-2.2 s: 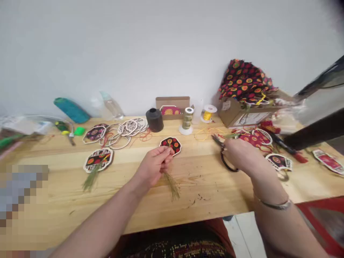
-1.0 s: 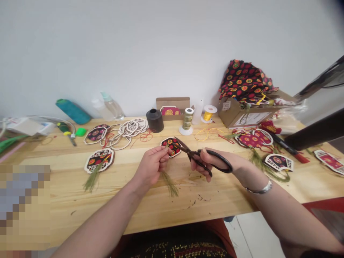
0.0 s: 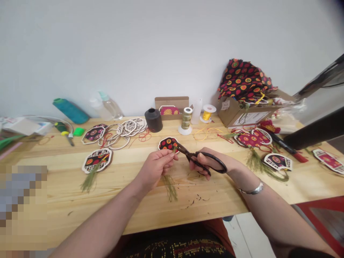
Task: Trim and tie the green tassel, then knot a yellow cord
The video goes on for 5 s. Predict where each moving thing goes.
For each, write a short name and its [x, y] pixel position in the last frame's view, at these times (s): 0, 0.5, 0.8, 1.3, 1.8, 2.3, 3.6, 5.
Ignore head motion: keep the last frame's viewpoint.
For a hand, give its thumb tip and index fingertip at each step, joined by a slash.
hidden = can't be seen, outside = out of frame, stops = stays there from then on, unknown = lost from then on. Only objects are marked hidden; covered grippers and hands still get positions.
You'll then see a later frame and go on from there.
black scissors: [198, 158] [198, 156] [197, 155] [195, 170] [201, 161] [213, 145] stops
left hand: [178, 153]/[177, 160] [177, 153]/[177, 160] [176, 152]/[175, 158] [167, 145]/[166, 149] [174, 150]/[175, 156] [169, 146]/[169, 152] [168, 146]/[167, 151] [172, 149]/[173, 156]
right hand: [197, 156]/[193, 171] [195, 156]/[199, 168] [195, 156]/[196, 166] [200, 173]/[198, 184] [205, 170]/[200, 175] [214, 147]/[219, 149] [181, 149]/[181, 154] [203, 85]/[199, 99]

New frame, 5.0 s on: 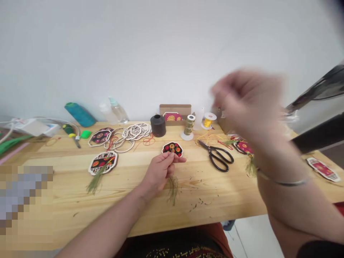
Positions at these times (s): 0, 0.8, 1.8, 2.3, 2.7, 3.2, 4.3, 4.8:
left hand: [177, 153]/[178, 160] [178, 153]/[178, 159] [177, 151]/[178, 158] [177, 151]/[178, 157] [178, 152]/[176, 159] [180, 154]/[179, 161] [185, 159]/[186, 165] [185, 159]/[186, 164]
right hand: [209, 99]/[205, 109] [179, 162]/[179, 168] [179, 163]/[179, 167] [179, 164]/[179, 168] [179, 164]/[178, 168] [180, 155]/[178, 155] [181, 154]/[185, 161] [182, 154]/[186, 160]

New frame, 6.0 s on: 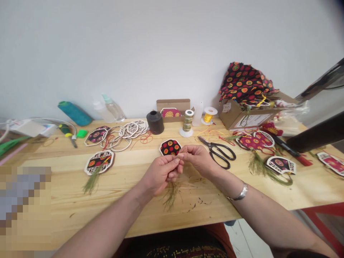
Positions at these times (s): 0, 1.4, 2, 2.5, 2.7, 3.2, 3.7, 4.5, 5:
green tassel: [173, 187] [204, 143] [178, 167] [181, 159] [179, 160] [176, 173] [177, 176] [178, 184] [179, 184]
left hand: [183, 159]/[183, 164] [175, 156]/[176, 147] [185, 162]/[182, 167] [186, 164]/[186, 167] [185, 162]/[182, 168] [182, 160]/[184, 160] [182, 161]/[183, 161] [182, 159]/[183, 161] [183, 163]/[178, 169]
right hand: [177, 155]/[180, 159] [214, 120]/[216, 128] [182, 163]/[183, 167] [176, 182]/[170, 190] [172, 187]/[169, 196] [168, 197]/[166, 200] [164, 205]/[166, 205] [191, 156]/[185, 130] [184, 169]/[173, 155]

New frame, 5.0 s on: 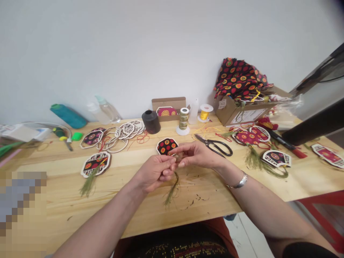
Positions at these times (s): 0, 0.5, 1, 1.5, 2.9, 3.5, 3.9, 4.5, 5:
black scissors: [213, 144] [213, 144] [213, 144] [210, 146] [193, 161] [196, 159] [195, 158] [195, 156] [196, 188]
green tassel: [175, 182] [175, 182] [175, 182] [172, 183] [169, 174] [170, 175] [170, 175] [170, 175] [163, 166]
left hand: [179, 161]/[174, 168] [180, 161]/[180, 164] [178, 159]/[180, 163] [175, 155]/[176, 159] [169, 150]/[171, 153] [174, 154]/[174, 157] [173, 153]/[174, 157] [172, 154]/[174, 156] [161, 144]/[162, 146]
right hand: [180, 166]/[169, 153] [175, 156]/[178, 158] [176, 150]/[178, 153] [219, 151]/[215, 153] [195, 153]/[192, 176] [193, 159]/[194, 172] [191, 160]/[193, 171] [189, 159]/[194, 170] [202, 208]/[207, 193]

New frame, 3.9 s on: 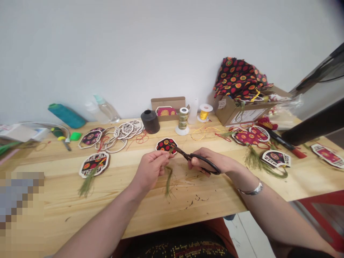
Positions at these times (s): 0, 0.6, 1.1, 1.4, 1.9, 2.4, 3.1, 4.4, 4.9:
black scissors: [195, 158] [194, 157] [195, 188] [195, 183] [199, 168] [211, 149] [214, 148] stops
green tassel: [169, 176] [169, 175] [162, 167] [162, 167] [166, 178] [164, 176] [162, 175] stops
left hand: [172, 154]/[174, 157] [172, 154]/[173, 156] [160, 144]/[161, 146] [159, 146]/[163, 149] [172, 156]/[175, 159] [166, 148]/[166, 150] [164, 146]/[165, 149] stops
right hand: [190, 160]/[193, 171] [189, 160]/[193, 170] [201, 209]/[206, 193] [202, 204]/[206, 190] [214, 188]/[197, 180] [213, 152]/[217, 155] [176, 156]/[159, 138] [178, 138]/[172, 139] [170, 136]/[166, 133]

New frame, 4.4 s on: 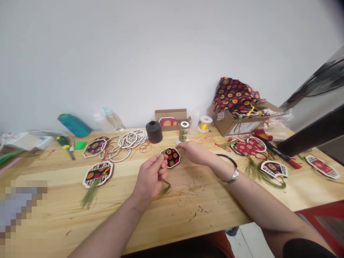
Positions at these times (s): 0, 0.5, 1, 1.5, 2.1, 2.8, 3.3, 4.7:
green tassel: [166, 185] [166, 185] [165, 186] [163, 179] [167, 182] [167, 176] [168, 176] [168, 168]
left hand: [168, 156]/[167, 158] [169, 158]/[168, 159] [163, 153]/[163, 154] [157, 150]/[159, 151] [168, 158]/[169, 159] [170, 158]/[170, 160] [170, 158]/[170, 160] [172, 158]/[172, 163]
right hand: [181, 148]/[175, 148] [175, 146]/[171, 143] [170, 190]/[158, 165] [172, 171]/[173, 173] [189, 141]/[188, 146] [173, 171]/[174, 175] [172, 173]/[176, 177] [175, 157]/[173, 158]

